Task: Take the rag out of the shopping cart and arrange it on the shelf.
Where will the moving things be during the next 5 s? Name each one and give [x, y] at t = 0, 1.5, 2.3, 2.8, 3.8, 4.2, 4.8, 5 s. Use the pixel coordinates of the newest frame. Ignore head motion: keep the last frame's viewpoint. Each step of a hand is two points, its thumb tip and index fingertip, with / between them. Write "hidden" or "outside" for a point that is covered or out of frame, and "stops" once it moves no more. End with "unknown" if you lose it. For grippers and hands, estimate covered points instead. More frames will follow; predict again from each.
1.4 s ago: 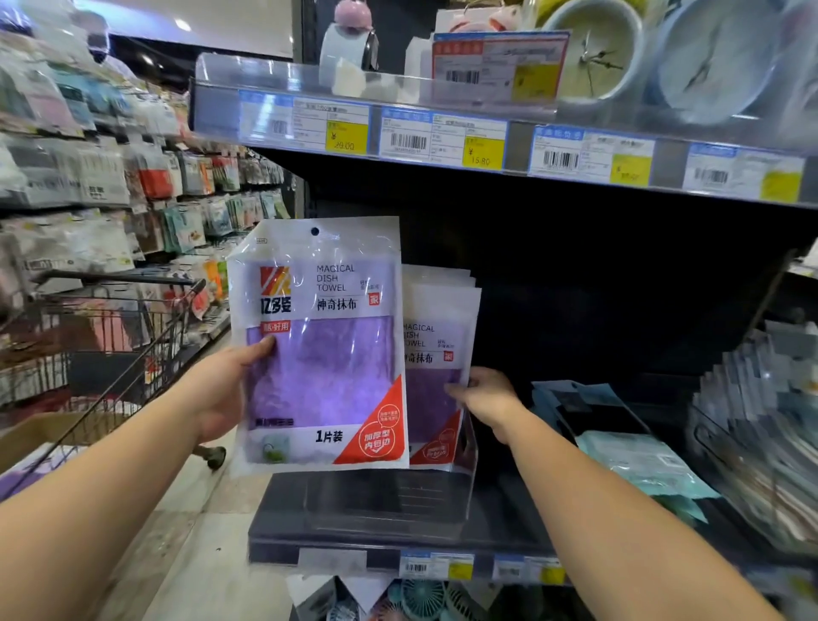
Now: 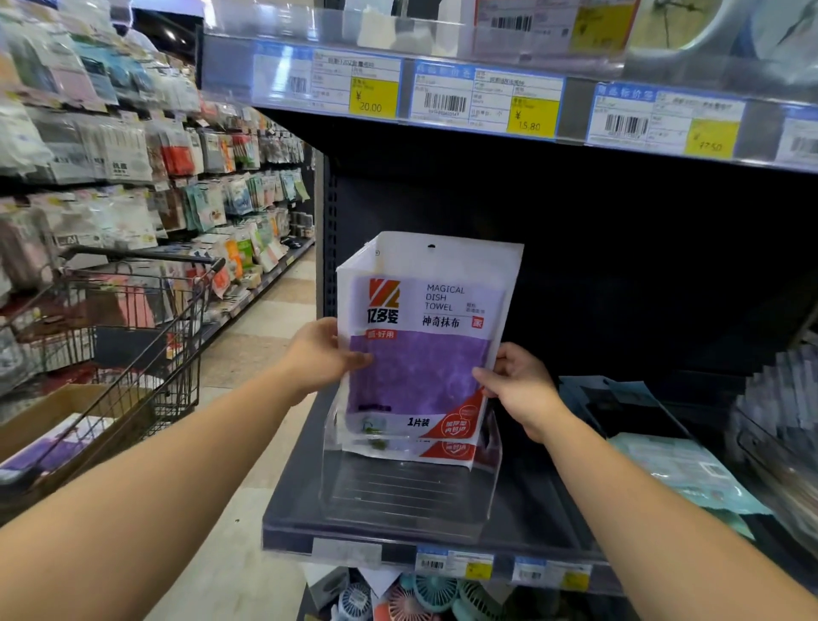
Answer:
purple dish towel packet: [422, 341] [418, 366] [470, 363] [470, 363] hidden hidden hidden hidden
left hand: [373, 358]/[360, 344] [363, 378]/[358, 385] [253, 377]/[231, 352] outside outside [21, 364]/[7, 359] [10, 403]/[9, 398] [9, 419]/[9, 419]
right hand: [473, 368]/[476, 360] [472, 386]/[474, 390] [287, 364]/[304, 337] [8, 399]/[59, 368] [11, 354]/[42, 342] [52, 351]/[77, 342] [50, 390]/[77, 391] [50, 409]/[74, 410]

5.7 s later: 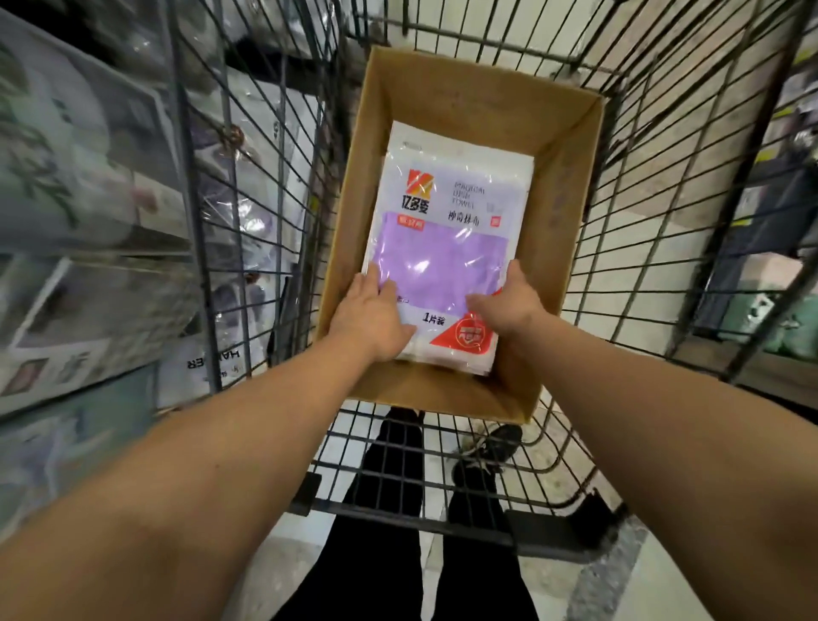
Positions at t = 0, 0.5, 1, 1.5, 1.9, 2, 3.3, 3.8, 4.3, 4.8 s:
purple dish towel packet: [444, 250] [476, 266] [510, 279] [524, 297] [536, 280] [547, 263] hidden hidden hidden hidden
purple dish towel packet: hidden [394, 245] [421, 254] [431, 264] [419, 264] [418, 253] hidden hidden hidden hidden
left hand: [415, 322]/[389, 276] [417, 298]/[400, 272] [425, 272]/[381, 261] [413, 263]/[381, 249] [398, 272]/[393, 264] [393, 266]/[390, 252] unknown
right hand: [466, 299]/[497, 270] [517, 286]/[527, 279] [555, 303]/[562, 290] [573, 315]/[576, 299] [585, 325]/[585, 292] [595, 309]/[601, 278] unknown

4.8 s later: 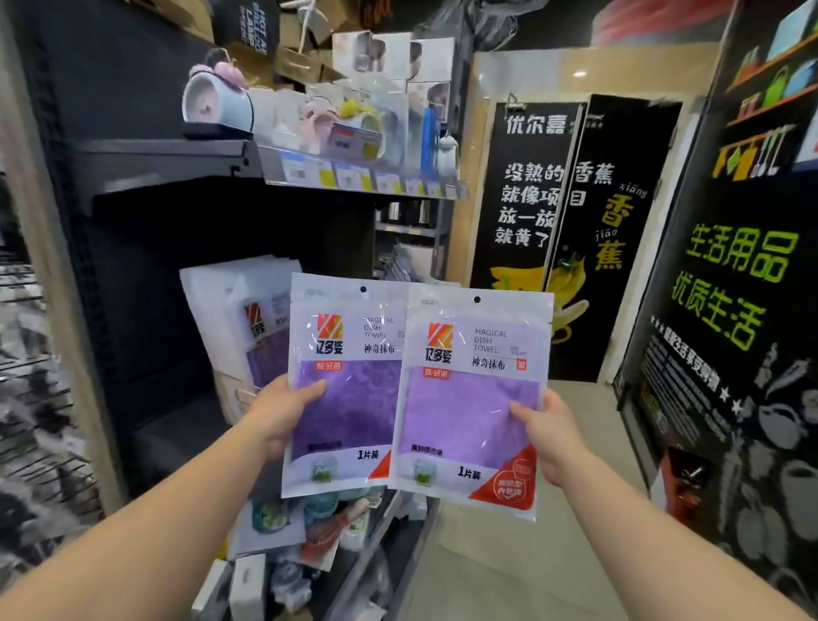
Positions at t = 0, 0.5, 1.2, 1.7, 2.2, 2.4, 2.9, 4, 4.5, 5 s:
purple dish towel packet: [470, 399] [505, 382] [398, 338] [333, 322] [284, 332] [284, 335] [294, 336] hidden hidden hidden
purple dish towel packet: [349, 387] [420, 385] [306, 359] [259, 364] [311, 343] [303, 353] [325, 335] [336, 313] [331, 324] [323, 328]
left hand: [326, 386]/[327, 378] [382, 390]/[380, 382] [248, 373]/[247, 368] [174, 395]/[176, 386] [226, 401]/[247, 388] [230, 406]/[221, 404] [260, 382]/[248, 379] [270, 352]/[256, 354] [266, 359]/[257, 363] [262, 362]/[259, 359]
right hand: [510, 409]/[506, 393] [541, 380]/[537, 369] [431, 335]/[423, 325] [365, 319]/[359, 312] [312, 327]/[304, 320] [311, 334]/[304, 324] [314, 340]/[310, 329] [323, 327]/[323, 320] [319, 338]/[320, 333] [317, 340]/[312, 336]

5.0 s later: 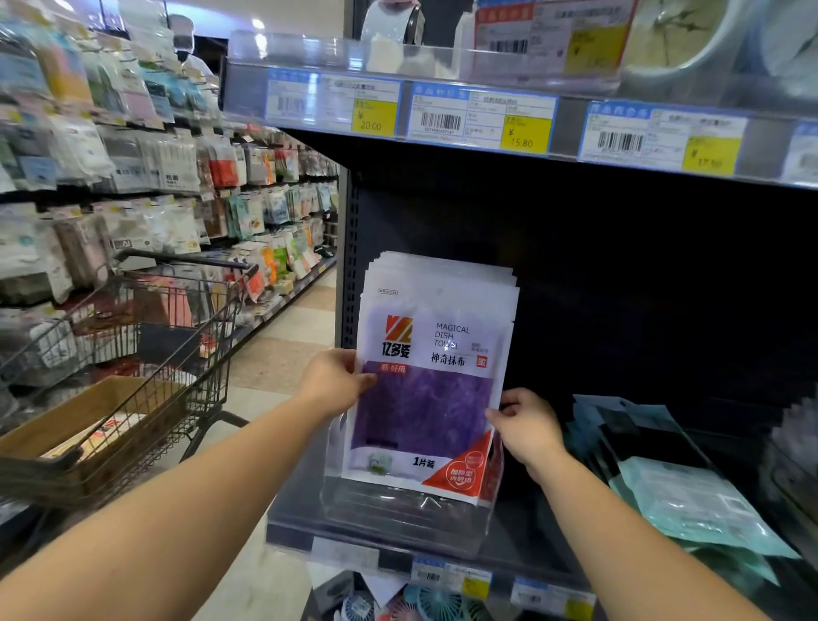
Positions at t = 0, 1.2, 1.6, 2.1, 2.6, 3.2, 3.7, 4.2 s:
purple dish towel packet: [426, 387] outside stops
left hand: [373, 378]/[373, 374] [82, 403]/[78, 371] outside outside [17, 368]/outside [44, 385]/[36, 382] [57, 410]/[59, 409] [68, 440]/[71, 439]
right hand: [486, 408]/[493, 400] [131, 388]/[177, 355] outside [3, 377]/[38, 355] [67, 355]/[92, 339] [92, 366]/[115, 361] [90, 403]/[115, 400] [94, 430]/[118, 428]

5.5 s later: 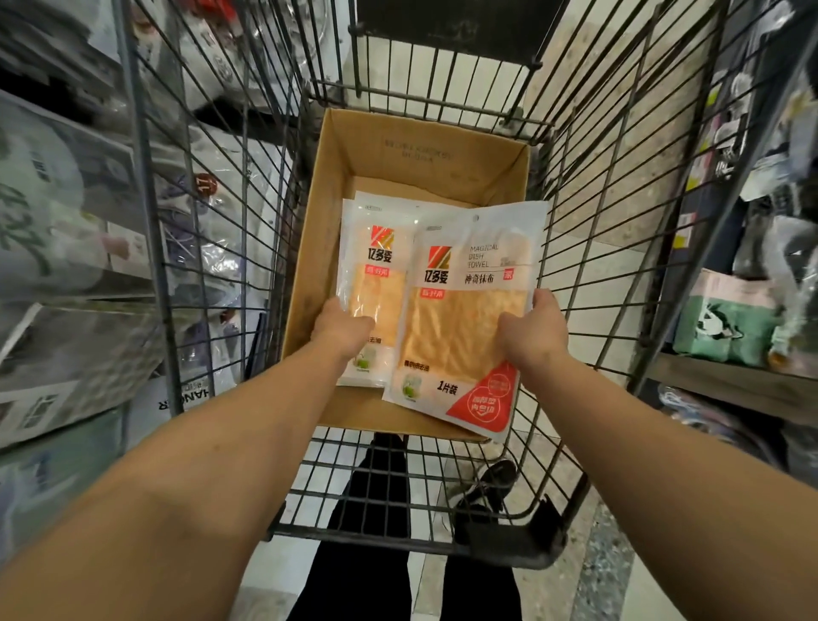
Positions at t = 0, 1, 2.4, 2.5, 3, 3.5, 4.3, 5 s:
orange dish towel packet: [465, 320] [602, 288] hidden hidden hidden hidden hidden hidden
orange dish towel packet: [381, 294] [420, 224] hidden hidden hidden hidden hidden hidden
left hand: [370, 321]/[359, 305] [414, 237]/[408, 229] unknown
right hand: [513, 316]/[513, 298] [700, 337]/[696, 306] unknown

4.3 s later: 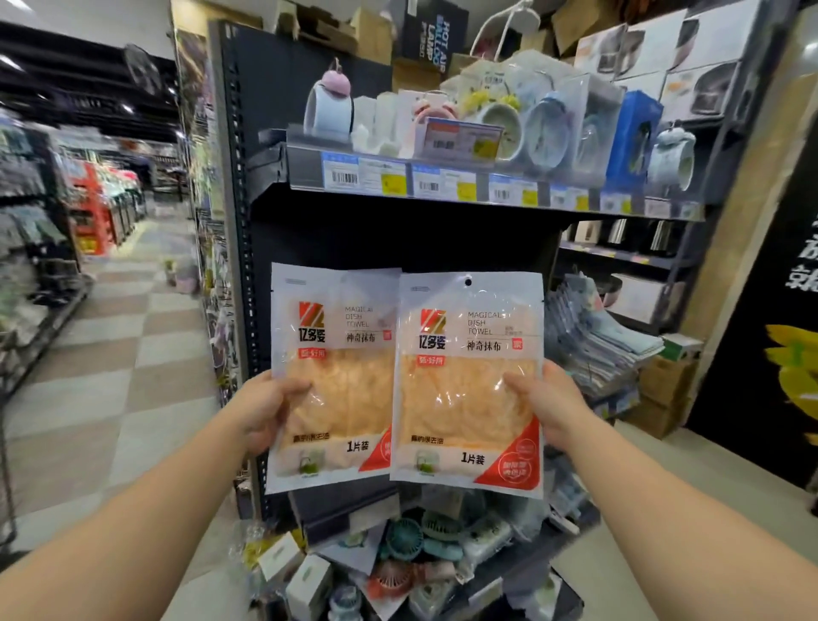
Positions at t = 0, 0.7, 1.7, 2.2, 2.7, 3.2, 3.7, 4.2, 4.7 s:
orange dish towel packet: [468, 382] [415, 348] [387, 357] [399, 365] [428, 358] [428, 358] hidden hidden hidden
orange dish towel packet: [334, 378] [267, 370] [314, 394] [358, 388] [386, 372] [394, 349] [397, 371] [392, 367] [391, 368]
left hand: [311, 389]/[313, 380] [229, 382]/[238, 375] [305, 412]/[266, 412] [352, 408]/[307, 400] [357, 385]/[339, 373] [350, 374]/[329, 370] [347, 381]/[343, 384] [344, 381]/[338, 388] [350, 388]/[339, 390]
right hand: [501, 377]/[502, 367] [445, 340]/[443, 331] [413, 353]/[405, 342] [418, 366]/[415, 353] [433, 335]/[439, 335] [435, 364]/[434, 359] [432, 379]/[436, 378] [423, 356]/[424, 351] [427, 361]/[421, 356]

